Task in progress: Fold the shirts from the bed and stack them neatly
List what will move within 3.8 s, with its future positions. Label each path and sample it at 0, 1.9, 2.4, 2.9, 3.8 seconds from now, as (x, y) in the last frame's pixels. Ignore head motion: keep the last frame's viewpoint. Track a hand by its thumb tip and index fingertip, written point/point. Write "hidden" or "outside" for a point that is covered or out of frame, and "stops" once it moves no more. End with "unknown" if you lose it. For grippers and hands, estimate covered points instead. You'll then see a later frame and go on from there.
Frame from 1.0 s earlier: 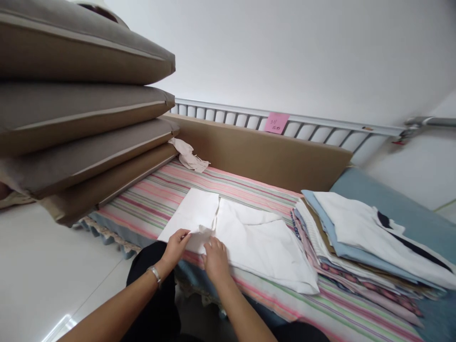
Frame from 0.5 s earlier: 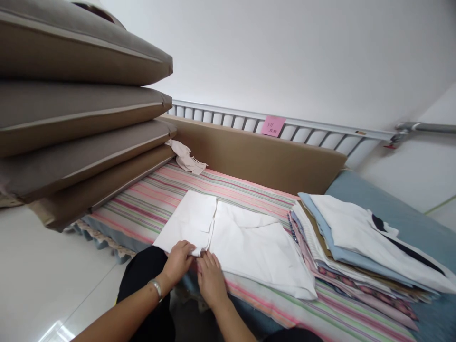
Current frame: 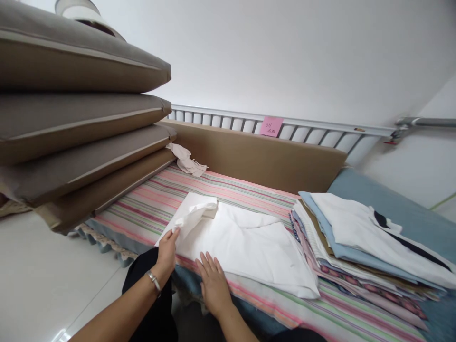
white collared shirt: (237, 242) (227, 236) (237, 240) (241, 247) (243, 244)
left hand: (181, 230)/(182, 233) (221, 236)/(225, 224) (219, 209)/(214, 202) (210, 198)/(210, 195) (211, 191)/(211, 195)
right hand: (205, 280)/(196, 260) (200, 283)/(198, 268) (204, 267)/(197, 261) unknown

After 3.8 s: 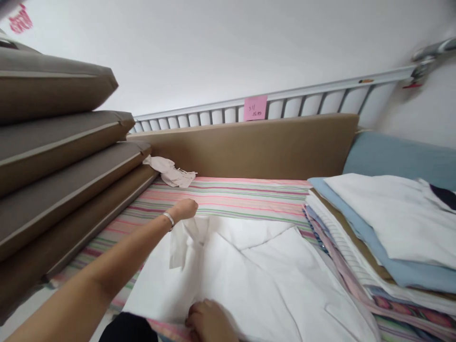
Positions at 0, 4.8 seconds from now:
white collared shirt: (246, 280) (226, 279)
left hand: (193, 210)/(194, 214) (210, 289)/(207, 263)
right hand: (190, 335)/(183, 330) (303, 249)/(311, 242)

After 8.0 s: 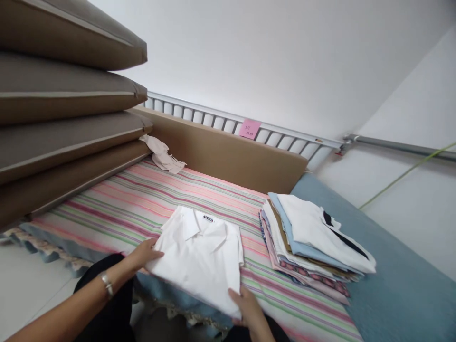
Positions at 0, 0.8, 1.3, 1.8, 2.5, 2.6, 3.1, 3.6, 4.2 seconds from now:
white collared shirt: (201, 256) (197, 265) stops
left hand: (164, 255)/(164, 249) (171, 223)/(167, 229) (176, 220)/(171, 230) (169, 218)/(167, 220) (181, 216)/(176, 223) (182, 218)/(177, 224) (175, 216)/(174, 220) (177, 213)/(173, 221) (176, 212)/(174, 214)
right hand: (230, 285)/(230, 286) (233, 249)/(233, 253) (234, 256)/(233, 257) (247, 249)/(246, 255) (239, 241)/(237, 253) (237, 242)/(236, 253) (242, 245)/(239, 251) (238, 244)/(238, 253) (242, 241)/(240, 247)

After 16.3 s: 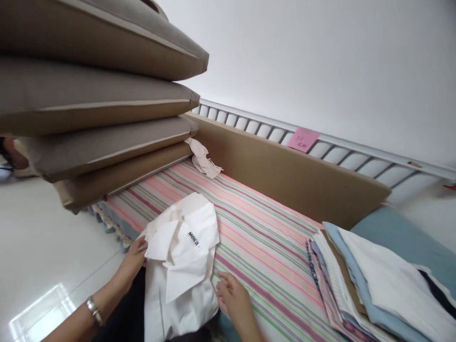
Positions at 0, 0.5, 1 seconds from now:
left hand: (151, 244)/(146, 236) (164, 229)/(170, 223) (175, 213)/(181, 216)
right hand: (218, 284)/(213, 276) (200, 273)/(204, 262) (198, 291)/(199, 274)

